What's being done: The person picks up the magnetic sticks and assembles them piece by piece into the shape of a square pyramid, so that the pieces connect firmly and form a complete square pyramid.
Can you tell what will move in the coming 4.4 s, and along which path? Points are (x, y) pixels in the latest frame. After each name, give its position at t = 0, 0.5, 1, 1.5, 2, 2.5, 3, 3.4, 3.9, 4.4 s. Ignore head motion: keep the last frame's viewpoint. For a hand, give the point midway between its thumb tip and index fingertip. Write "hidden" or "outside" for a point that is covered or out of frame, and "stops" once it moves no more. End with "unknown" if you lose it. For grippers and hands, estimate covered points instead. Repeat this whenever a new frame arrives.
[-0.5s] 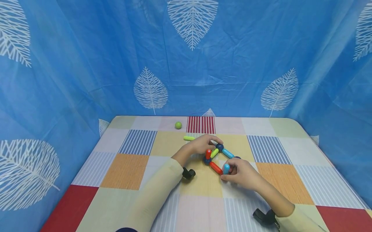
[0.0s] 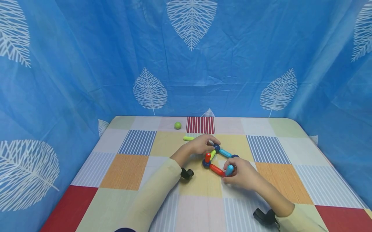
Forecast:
red magnetic stick: (217, 170) (228, 167) stops
light blue magnetic stick: (230, 170) (240, 157) (239, 154) stops
red magnetic stick: (208, 158) (220, 165) stops
left hand: (219, 147) (210, 153) (209, 155) (209, 155) (206, 154) (198, 144) (194, 146) stops
right hand: (226, 176) (239, 165) (237, 163) (237, 162) stops

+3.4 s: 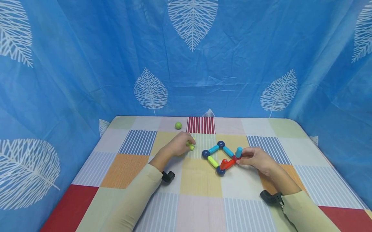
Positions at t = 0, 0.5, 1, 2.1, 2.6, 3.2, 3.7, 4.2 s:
lime green magnetic stick: (191, 146) (190, 147) (191, 147) (196, 146) (203, 146) (207, 147) stops
left hand: (194, 147) (194, 148) (194, 148) (199, 148) (205, 147) (210, 147) (211, 147) (208, 155)

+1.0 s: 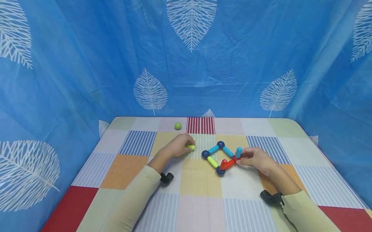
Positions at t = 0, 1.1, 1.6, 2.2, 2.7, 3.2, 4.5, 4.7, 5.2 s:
red magnetic stick: (230, 164) (230, 164) (230, 164) (230, 164) (230, 164) (230, 164) (232, 156) (229, 153) (225, 149)
light blue magnetic stick: (238, 152) (238, 152) (238, 152) (238, 152) (238, 152) (239, 152) (233, 142) (226, 138) (218, 136)
red magnetic stick: (223, 164) (223, 164) (223, 164) (223, 164) (223, 164) (224, 165) (236, 159) (237, 155) (235, 149)
lime green magnetic stick: (191, 147) (196, 147) (203, 146) (206, 147) (207, 147) (206, 148) (210, 158) (215, 161) (220, 162)
left hand: (194, 149) (199, 149) (205, 147) (209, 148) (210, 148) (208, 155) (213, 146) (209, 148) (205, 154)
right hand: (238, 160) (238, 160) (238, 160) (238, 160) (238, 160) (237, 159) (234, 169) (237, 164) (235, 158)

